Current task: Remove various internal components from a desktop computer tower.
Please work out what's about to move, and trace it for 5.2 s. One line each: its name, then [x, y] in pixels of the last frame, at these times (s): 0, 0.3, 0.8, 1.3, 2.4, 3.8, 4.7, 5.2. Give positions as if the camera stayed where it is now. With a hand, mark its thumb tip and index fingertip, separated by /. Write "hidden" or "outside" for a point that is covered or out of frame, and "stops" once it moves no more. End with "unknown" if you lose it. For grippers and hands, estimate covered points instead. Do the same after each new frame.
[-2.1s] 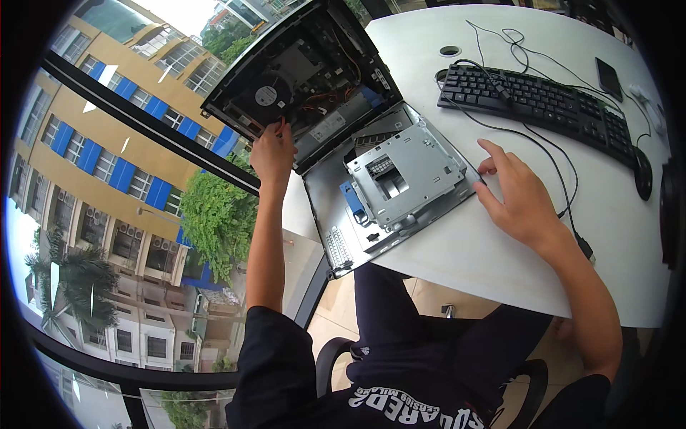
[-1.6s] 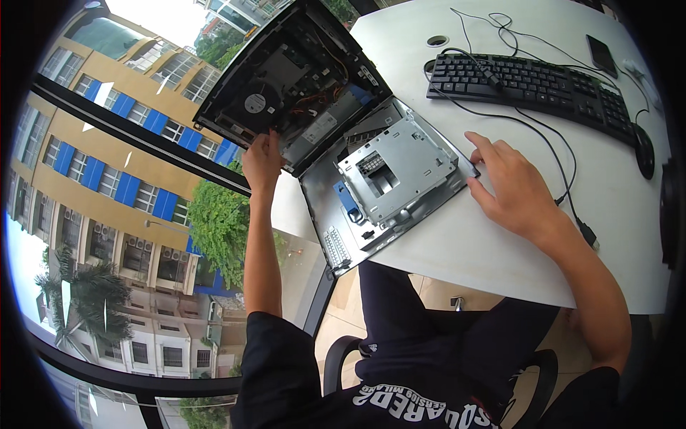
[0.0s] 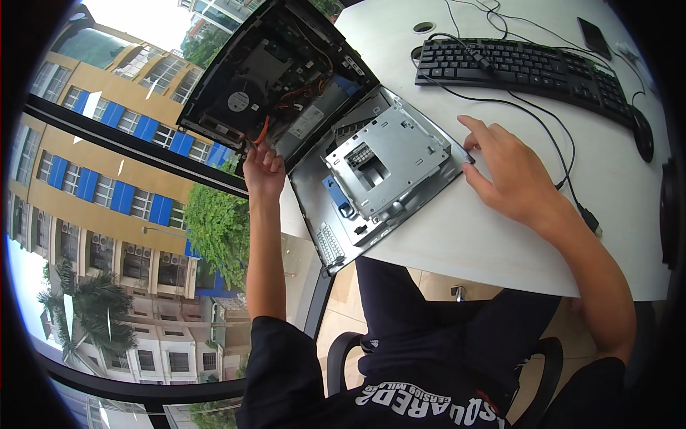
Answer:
orange SATA cable: [264, 131] [267, 130] [265, 137] [351, 135] [390, 121] [376, 130] [390, 124] [391, 119]
left hand: [252, 145]/[263, 136] [248, 141]/[254, 139] [247, 132]/[260, 133] [325, 106]/[359, 109] [409, 157]/[416, 131] [411, 151]/[424, 134] [388, 108]/[409, 84] [380, 98]/[400, 75]
right hand: [473, 166]/[467, 123] [476, 169]/[467, 124] [474, 165]/[469, 123] [460, 157]/[458, 128] [449, 182]/[450, 166] [454, 182]/[456, 171] [457, 178]/[458, 169] [460, 178]/[461, 169]

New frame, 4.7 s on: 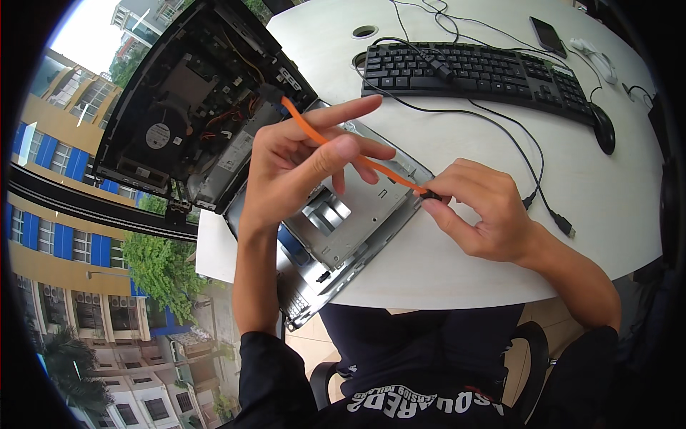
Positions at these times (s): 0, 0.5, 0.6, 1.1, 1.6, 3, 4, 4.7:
orange SATA cable: [348, 156] [349, 148] [348, 148] [349, 146] [354, 153] [358, 127] [375, 134] [366, 143]
left hand: [352, 140]/[371, 103] [339, 126]/[358, 92] [339, 125]/[357, 95] [325, 109]/[351, 101] [281, 93]/[343, 138] [274, 82]/[304, 113] [349, 148]/[351, 127] [350, 143]/[359, 129]
right hand: [428, 208]/[429, 198] [432, 207]/[433, 198] [433, 208]/[433, 199] [435, 207]/[435, 198] [438, 199]/[438, 194] [449, 159]/[442, 163] [459, 149]/[445, 135] [438, 184]/[427, 173]

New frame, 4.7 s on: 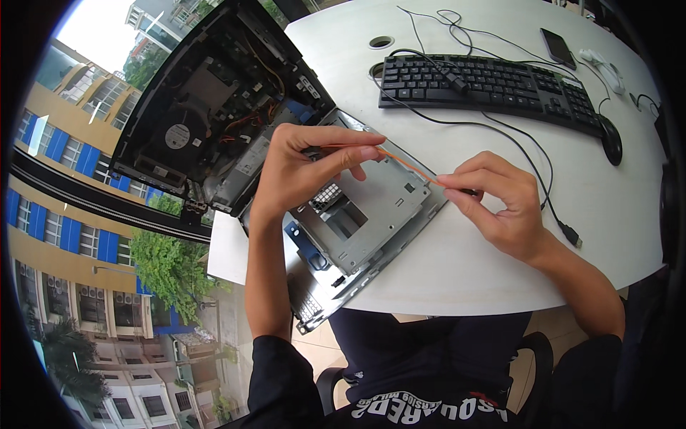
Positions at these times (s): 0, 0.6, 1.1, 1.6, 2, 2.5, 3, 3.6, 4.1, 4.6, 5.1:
orange SATA cable: [384, 152] [402, 144] [404, 146] [405, 162] [410, 169] [415, 171] [424, 185] [400, 166] [401, 165] [402, 164] [402, 170]
left hand: [369, 153]/[378, 139] [365, 150]/[367, 134] [354, 141]/[366, 132] [376, 170]/[382, 148] [385, 181]/[399, 161] [385, 185]/[405, 169] [380, 190]/[415, 178] [376, 158]/[384, 144] [378, 166]/[377, 147] [380, 173]/[353, 168] [375, 180]/[333, 180]
right hand: [451, 193]/[442, 183] [469, 160]/[463, 153] [468, 163]/[463, 154] [458, 176]/[452, 166] [454, 183]/[443, 170] [453, 176]/[449, 166] [449, 189]/[452, 178] [450, 190]/[448, 180] [455, 184]/[457, 175] [463, 151]/[462, 146] [462, 155]/[459, 151]

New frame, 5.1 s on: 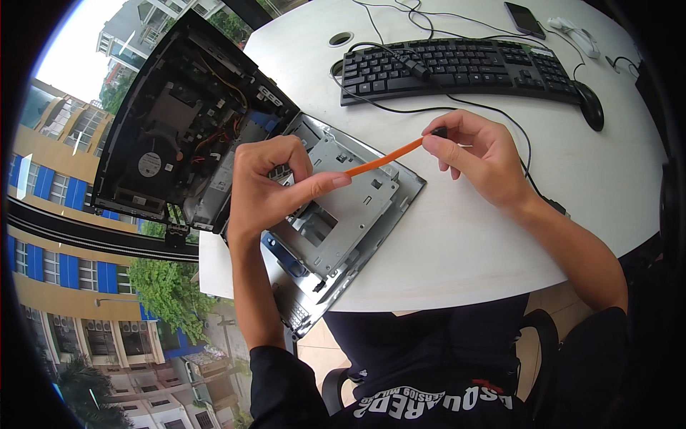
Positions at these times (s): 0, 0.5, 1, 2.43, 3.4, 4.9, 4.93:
orange SATA cable: [367, 167] [367, 170] [359, 172] [243, 241] [261, 245] stops
left hand: [341, 181]/[299, 187] [342, 180]/[294, 185] [334, 187]/[299, 188] [213, 221]/[218, 225] [266, 258]/[240, 229] [278, 264]/[245, 237] [276, 264]/[246, 238]
right hand: [427, 143]/[426, 139] [425, 160]/[425, 155] [422, 167]/[425, 164] [422, 161]/[412, 165] unknown

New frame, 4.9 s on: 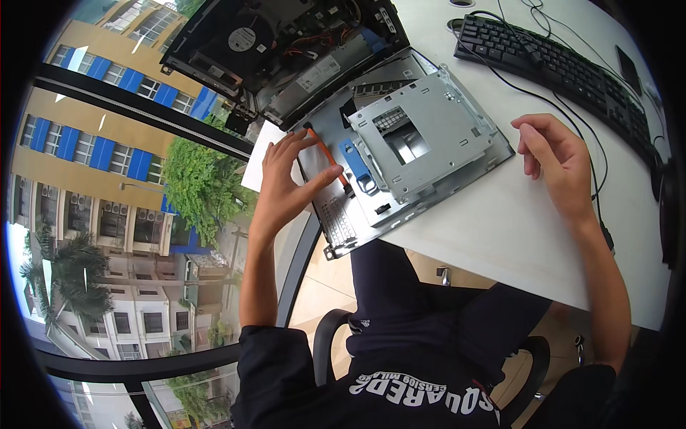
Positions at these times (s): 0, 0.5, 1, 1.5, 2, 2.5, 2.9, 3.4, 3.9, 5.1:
orange SATA cable: [329, 157] [328, 155] [329, 153] [328, 148] [324, 150] [327, 139] stops
left hand: [339, 176]/[314, 143] [347, 205]/[337, 179] [335, 201]/[332, 186] [324, 201]/[322, 184] [310, 203]/[314, 184] [325, 180]/[328, 154] [323, 172]/[327, 147] [304, 172]/[314, 148] [301, 170]/[311, 149] [318, 160]/[327, 135]

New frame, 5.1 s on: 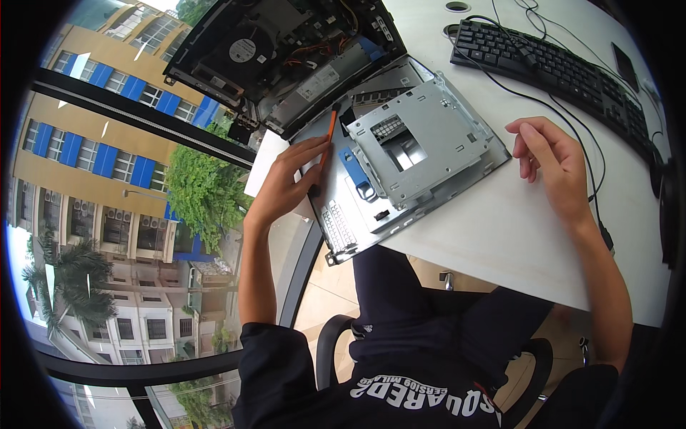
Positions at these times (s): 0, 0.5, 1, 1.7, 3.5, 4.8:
small black port module: [241, 131] [241, 131] [241, 131] [241, 131] [243, 129] [252, 115]
left hand: [319, 169]/[328, 143] [321, 169]/[328, 141] [321, 168]/[325, 142] [283, 141]/[282, 132] [254, 151]/[234, 141] [259, 117]/[259, 129]

